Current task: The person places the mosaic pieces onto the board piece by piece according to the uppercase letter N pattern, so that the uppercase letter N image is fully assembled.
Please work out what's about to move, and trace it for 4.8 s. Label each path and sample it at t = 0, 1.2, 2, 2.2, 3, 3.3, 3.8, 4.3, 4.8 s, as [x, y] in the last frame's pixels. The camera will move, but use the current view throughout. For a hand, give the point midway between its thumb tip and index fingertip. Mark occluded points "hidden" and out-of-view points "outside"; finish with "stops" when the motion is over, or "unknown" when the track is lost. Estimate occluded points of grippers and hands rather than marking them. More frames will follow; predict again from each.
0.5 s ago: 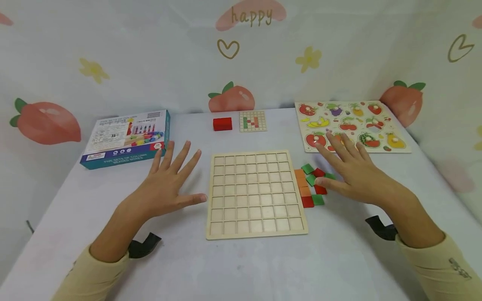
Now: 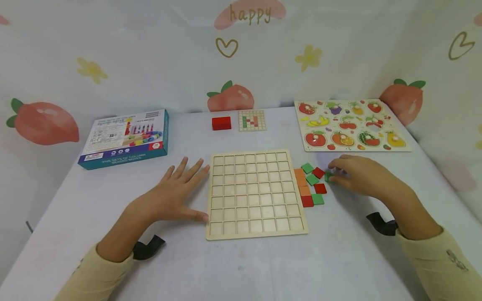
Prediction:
green square tile: [328, 176] [319, 170] [272, 165] [263, 165] [235, 172] [230, 176] stops
right hand: [329, 179] [319, 170] [272, 164] [264, 164] [235, 169] [230, 174] [228, 178] [227, 183] [276, 176]

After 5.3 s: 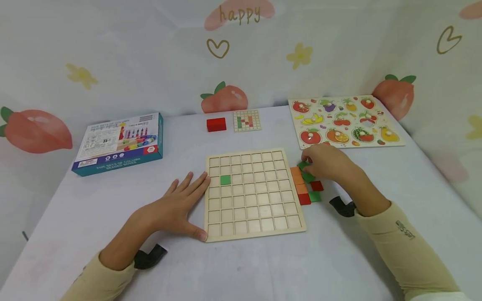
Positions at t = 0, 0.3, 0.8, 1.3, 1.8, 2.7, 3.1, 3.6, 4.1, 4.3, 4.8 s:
green square tile: [303, 166] [304, 165] [305, 165] [304, 166] [295, 166] [259, 177] [245, 180] [230, 188] [226, 189] stops
right hand: [301, 169] [301, 168] [302, 168] [303, 164] [293, 164] [257, 175] [244, 178] [230, 185] [223, 187] [223, 189] [223, 192]

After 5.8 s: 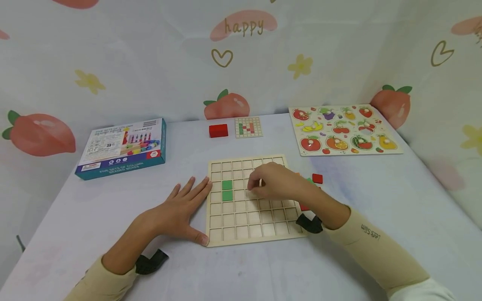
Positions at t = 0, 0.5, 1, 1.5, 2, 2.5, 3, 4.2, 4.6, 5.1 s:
green square tile: [308, 183] [308, 183] [308, 183] [307, 184] [308, 183] [305, 180] [297, 181] [246, 196] [231, 201] [227, 207]
right hand: [249, 194] [283, 187] [305, 182] [307, 186] [307, 186] [303, 182] [295, 180] [245, 195] [230, 200] [227, 206]

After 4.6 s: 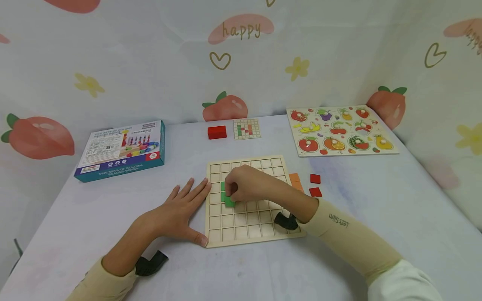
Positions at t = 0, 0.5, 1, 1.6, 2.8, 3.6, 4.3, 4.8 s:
green square tile: [313, 202] [313, 202] [313, 202] hidden [313, 201] [307, 201] [269, 207] [250, 210]
right hand: [229, 200] [226, 207] [227, 204] [260, 196] [308, 206] [306, 202] [269, 206] [250, 208]

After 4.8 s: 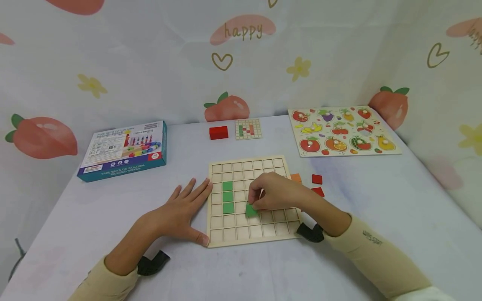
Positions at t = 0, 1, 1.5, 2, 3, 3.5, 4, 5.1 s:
green square tile: [252, 211] [228, 221] stops
red square tile: [305, 206] [305, 206] [305, 206] [304, 207] [304, 208] [304, 209] [305, 203] [259, 193]
right hand: [252, 209] [228, 220] [238, 221] [301, 210] [304, 212] [305, 213] [304, 203] [260, 192]

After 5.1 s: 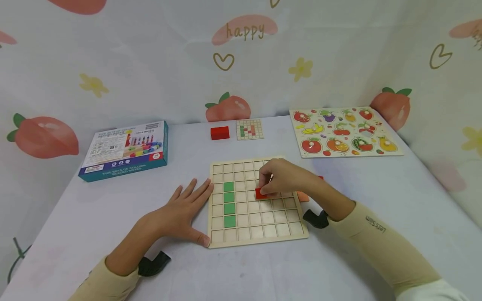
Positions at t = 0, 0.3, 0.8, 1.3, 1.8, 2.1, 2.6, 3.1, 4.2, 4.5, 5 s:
red square tile: [261, 194] [248, 194] [240, 196] stops
red square tile: [319, 192] [319, 192] [319, 192] [319, 192] [319, 192] [319, 192] [319, 192] [318, 194] [308, 193] [300, 196] [289, 198]
right hand: [261, 193] [248, 193] [240, 193] [243, 195] [265, 197] [295, 196] [318, 196] [318, 197] [305, 195] [298, 198] [287, 199]

